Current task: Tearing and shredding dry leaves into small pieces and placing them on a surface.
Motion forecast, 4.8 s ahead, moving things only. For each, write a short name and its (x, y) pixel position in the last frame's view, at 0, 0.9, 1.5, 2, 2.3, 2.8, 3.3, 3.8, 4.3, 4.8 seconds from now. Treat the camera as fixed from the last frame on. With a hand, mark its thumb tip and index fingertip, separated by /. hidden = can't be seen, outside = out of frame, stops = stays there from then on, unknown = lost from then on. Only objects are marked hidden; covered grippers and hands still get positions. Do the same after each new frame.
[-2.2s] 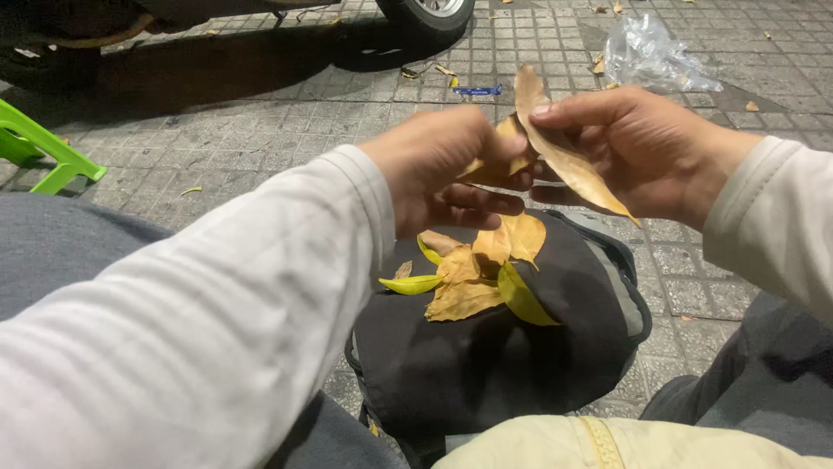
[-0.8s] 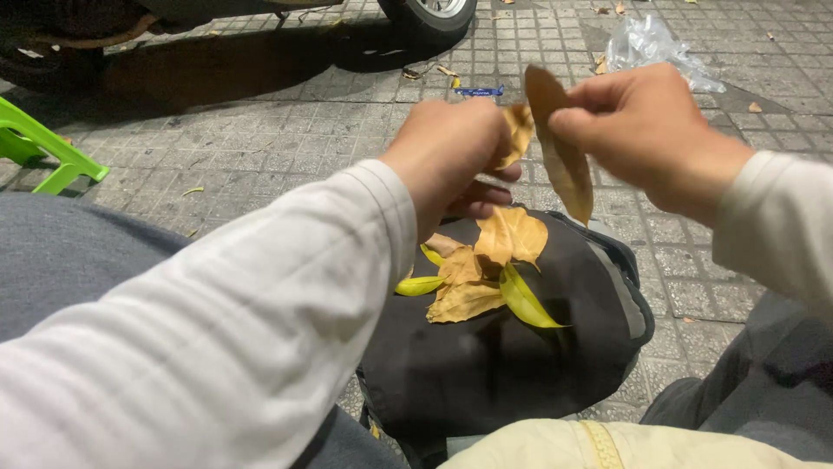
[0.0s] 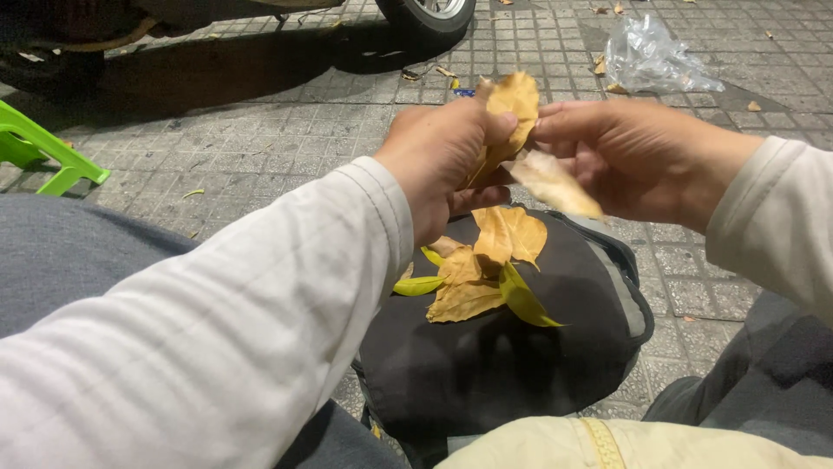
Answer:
long narrow pale tan dry leaf: (538, 173) (514, 181) (493, 194) (493, 194) (492, 193) (494, 197) (505, 191) (506, 203) (504, 204) (505, 192)
crinkled golden-brown dry leaf: (510, 115) (542, 78) (522, 141) (526, 147) (534, 133) (522, 137) (524, 116) (521, 143) (522, 138) (534, 138)
left hand: (511, 130)/(512, 128) (522, 127)/(516, 138) (487, 157)/(490, 133) (487, 168)/(495, 138) (477, 169)/(491, 145) (490, 173)/(491, 140) (505, 187)/(500, 162) (515, 173)/(509, 165) (511, 185)/(504, 168) (513, 186)/(505, 170)
right hand: (524, 139)/(508, 128) (543, 84)/(536, 98) (516, 138)/(533, 161) (514, 153)/(532, 170) (537, 134)/(553, 141) (514, 153)/(519, 146) (517, 121)/(542, 136) (521, 160)/(509, 156) (521, 147)/(513, 141) (528, 144)/(532, 143)

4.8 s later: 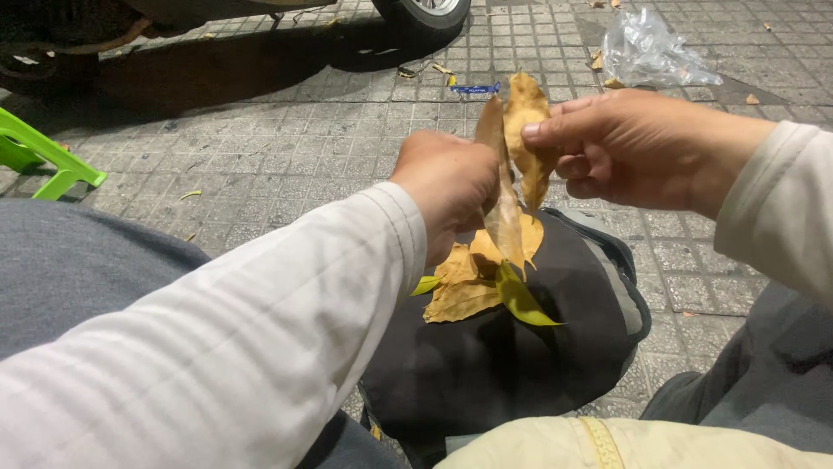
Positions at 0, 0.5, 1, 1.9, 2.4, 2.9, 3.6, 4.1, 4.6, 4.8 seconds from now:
long narrow pale tan dry leaf: (501, 189) (506, 214) (502, 194) (504, 215) (503, 186) (517, 167) (501, 141) (498, 95) (500, 183) (500, 186)
crinkled golden-brown dry leaf: (530, 134) (516, 140) (529, 138) (515, 146) (551, 107) (540, 110) (566, 96) (559, 77) (528, 98) (541, 99)
left hand: (509, 182)/(501, 166) (522, 191)/(507, 168) (508, 182)/(495, 170) (513, 179)/(507, 167) (482, 176)/(482, 156) (495, 163)/(475, 121) (489, 117)/(501, 127) (501, 128)/(514, 126) (491, 151)/(493, 127) (500, 144)/(502, 127)
right hand: (524, 140)/(528, 139) (516, 152)/(513, 149) (522, 147)/(533, 149) (511, 154)/(519, 156) (539, 110)/(533, 112) (528, 114)/(528, 118) (551, 96)/(553, 113) (550, 71)/(553, 79) (532, 100)/(526, 123) (541, 102)/(533, 118)

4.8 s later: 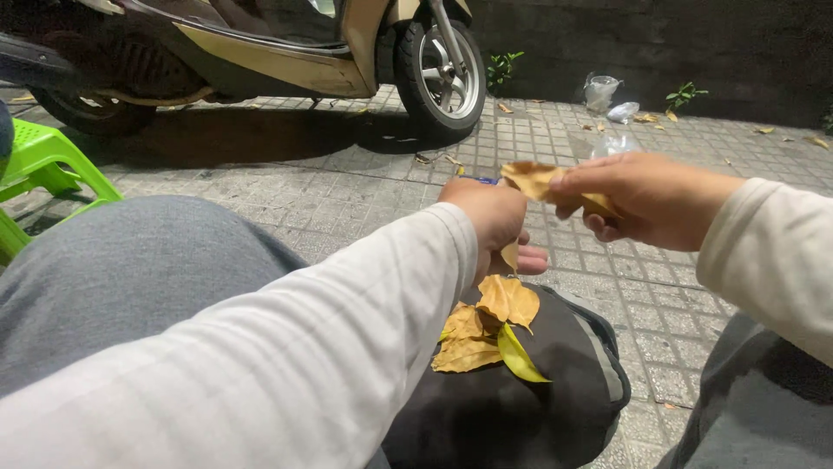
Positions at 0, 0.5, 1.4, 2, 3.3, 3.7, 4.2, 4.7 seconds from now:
crinkled golden-brown dry leaf: (549, 185) (544, 198) (555, 190) (542, 194) (543, 194) (545, 185) (544, 202) (527, 183)
left hand: (513, 217)/(514, 203) (529, 215)/(521, 214) (510, 204)/(509, 218) (531, 203)/(518, 202) (504, 197)/(502, 205) (503, 216)/(495, 203) (507, 217)/(509, 207) (518, 207)/(524, 199)
right hand: (550, 187)/(541, 199) (554, 206)/(535, 220) (557, 194)/(549, 206) (538, 205)/(534, 219) (545, 199)/(541, 213) (551, 187)/(542, 204) (546, 209)/(534, 224) (532, 199)/(529, 197)

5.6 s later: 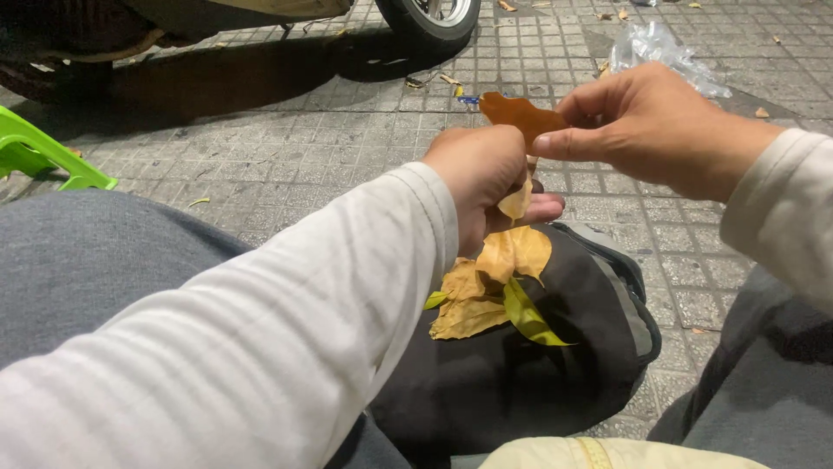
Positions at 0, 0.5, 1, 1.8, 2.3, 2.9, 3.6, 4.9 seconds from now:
crinkled golden-brown dry leaf: (523, 120) (535, 138) (527, 136) (533, 124) (517, 133) (517, 130) (529, 128) (530, 124)
left hand: (509, 180)/(525, 151) (552, 150)/(547, 136) (512, 186)/(526, 145) (513, 172)/(525, 158) (531, 161)/(525, 146) (532, 164)/(525, 139) (535, 158)/(520, 148) (526, 163)/(514, 149)
right hand: (535, 146)/(545, 154) (551, 168)/(542, 150) (542, 171)/(531, 158) (549, 154)/(541, 143) (532, 169)/(535, 164) (528, 168)/(529, 163) (533, 160)/(534, 163) (536, 157)/(534, 155)

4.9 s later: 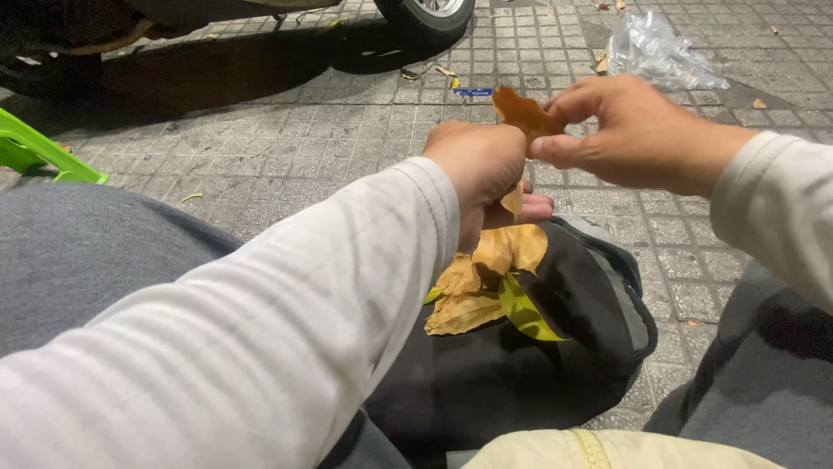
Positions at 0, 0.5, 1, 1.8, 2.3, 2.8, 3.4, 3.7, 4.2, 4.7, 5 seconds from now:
long narrow pale tan dry leaf: (513, 199) (515, 196) (512, 197) (512, 199) (509, 203) (513, 203) (510, 201) (511, 203) (512, 201) (517, 119) (500, 113)
crinkled golden-brown dry leaf: (527, 116) (519, 119) (518, 117) (520, 126) (533, 97) (520, 124) (513, 116) (517, 114) (529, 113) (545, 144) (549, 136)
left hand: (524, 156)/(512, 142) (519, 150)/(513, 135) (514, 148)/(505, 137) (538, 141)/(517, 143) (544, 126)/(503, 148) (511, 165)/(501, 147) (515, 155)/(504, 139) (510, 162)/(496, 144) (520, 154)/(501, 147) (513, 130)/(496, 147) (495, 151)/(496, 148)
right hand: (534, 150)/(531, 148) (530, 157)/(527, 150) (533, 156)/(534, 148) (534, 161)/(537, 151) (533, 129)/(560, 136) (530, 166)/(537, 178) (524, 160)/(532, 164) (527, 161)/(524, 161) (537, 150)/(543, 155) (542, 114)/(541, 130) (553, 119)/(561, 130)

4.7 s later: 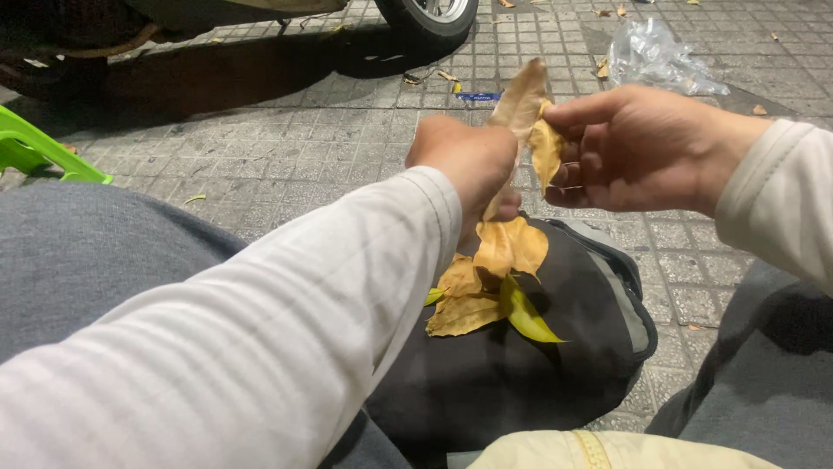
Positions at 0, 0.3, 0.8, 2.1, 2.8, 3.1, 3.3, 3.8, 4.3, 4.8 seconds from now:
long narrow pale tan dry leaf: (515, 124) (499, 118) (516, 119) (499, 119) (483, 119) (483, 106) (495, 107) (498, 114) (508, 156) (501, 166)
crinkled golden-brown dry leaf: (544, 149) (547, 140) (542, 152) (535, 147) (544, 109) (525, 133) (528, 145) (557, 94) (545, 96) (556, 104)
left hand: (512, 135)/(495, 152) (494, 156)/(496, 153) (513, 148)/(511, 151) (521, 122)/(481, 146) (498, 110)/(485, 133) (510, 132)/(484, 129) (492, 139)/(481, 127) (504, 124)/(500, 123) (487, 146)/(513, 135) (500, 124)/(515, 117)
right hand: (540, 119)/(540, 135) (551, 124)/(559, 135) (538, 131)/(546, 135) (533, 131)/(555, 139) (546, 101)/(548, 114) (529, 132)/(516, 142) (525, 155)/(519, 167) (550, 118)/(544, 136) (542, 125)/(564, 139) (551, 105)/(552, 125)

